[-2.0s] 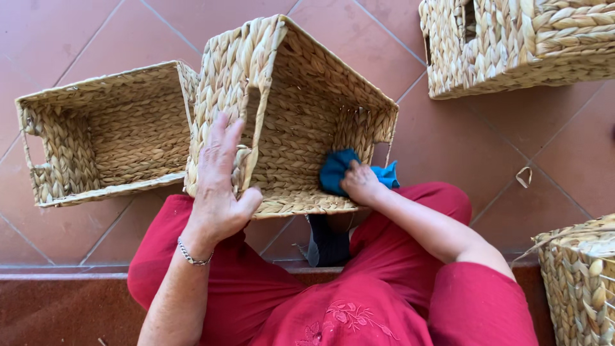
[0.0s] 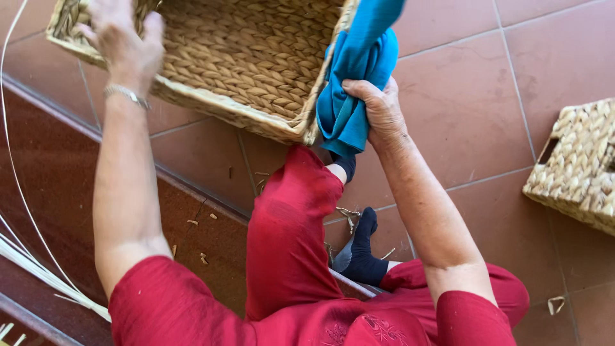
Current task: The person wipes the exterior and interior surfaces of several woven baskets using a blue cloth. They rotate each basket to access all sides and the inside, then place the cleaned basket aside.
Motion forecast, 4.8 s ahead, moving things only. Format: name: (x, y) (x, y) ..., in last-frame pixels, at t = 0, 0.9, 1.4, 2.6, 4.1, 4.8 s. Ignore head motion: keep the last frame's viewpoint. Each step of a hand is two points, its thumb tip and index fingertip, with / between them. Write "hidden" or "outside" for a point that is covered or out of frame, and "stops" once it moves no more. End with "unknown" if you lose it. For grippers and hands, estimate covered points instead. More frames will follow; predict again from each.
blue cloth: (357, 82) (433, 193) (460, 189) (611, 281) (511, 173) (491, 136)
woven basket with handle slots: (211, 53) outside outside stops
right hand: (350, 87)/(346, 65) (430, 194)/(431, 184) (458, 189)/(464, 179) outside (476, 191)/(512, 175) (481, 124)/(499, 120)

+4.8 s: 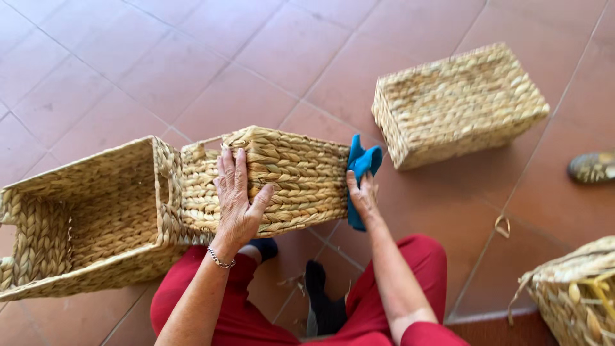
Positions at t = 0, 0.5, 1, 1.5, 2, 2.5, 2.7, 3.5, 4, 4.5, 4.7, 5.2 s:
blue cloth: (361, 173) (345, 177) (265, 184) (360, 188) (366, 194) (277, 163) (351, 178) (390, 205) (357, 197) (357, 213) (361, 220) (324, 209)
woven basket with handle slots: (264, 183) (276, 183) (283, 186) (275, 175) (268, 185) (270, 188) (260, 185) (287, 192) (302, 166) (296, 170) (289, 171) (284, 169)
left hand: (268, 190)/(236, 153) (269, 192)/(235, 151) (248, 181)/(227, 150) (262, 185)/(232, 145) (272, 196)/(238, 147) (272, 190)/(239, 150) (265, 199)/(230, 151) (265, 216)/(243, 159) (315, 218)/(301, 170) (285, 209)/(272, 167) (277, 207)/(264, 168) (274, 211)/(257, 172)
right hand: (346, 172)/(358, 160) (347, 184)/(352, 175) (273, 217)/(287, 206) (351, 183)/(356, 185) (359, 195)/(366, 190) (288, 185)/(292, 169) (344, 175)/(351, 169) (390, 196)/(387, 194) (356, 202)/(357, 195) (358, 218)/(368, 211) (359, 215)/(365, 211) (307, 233)/(308, 217)

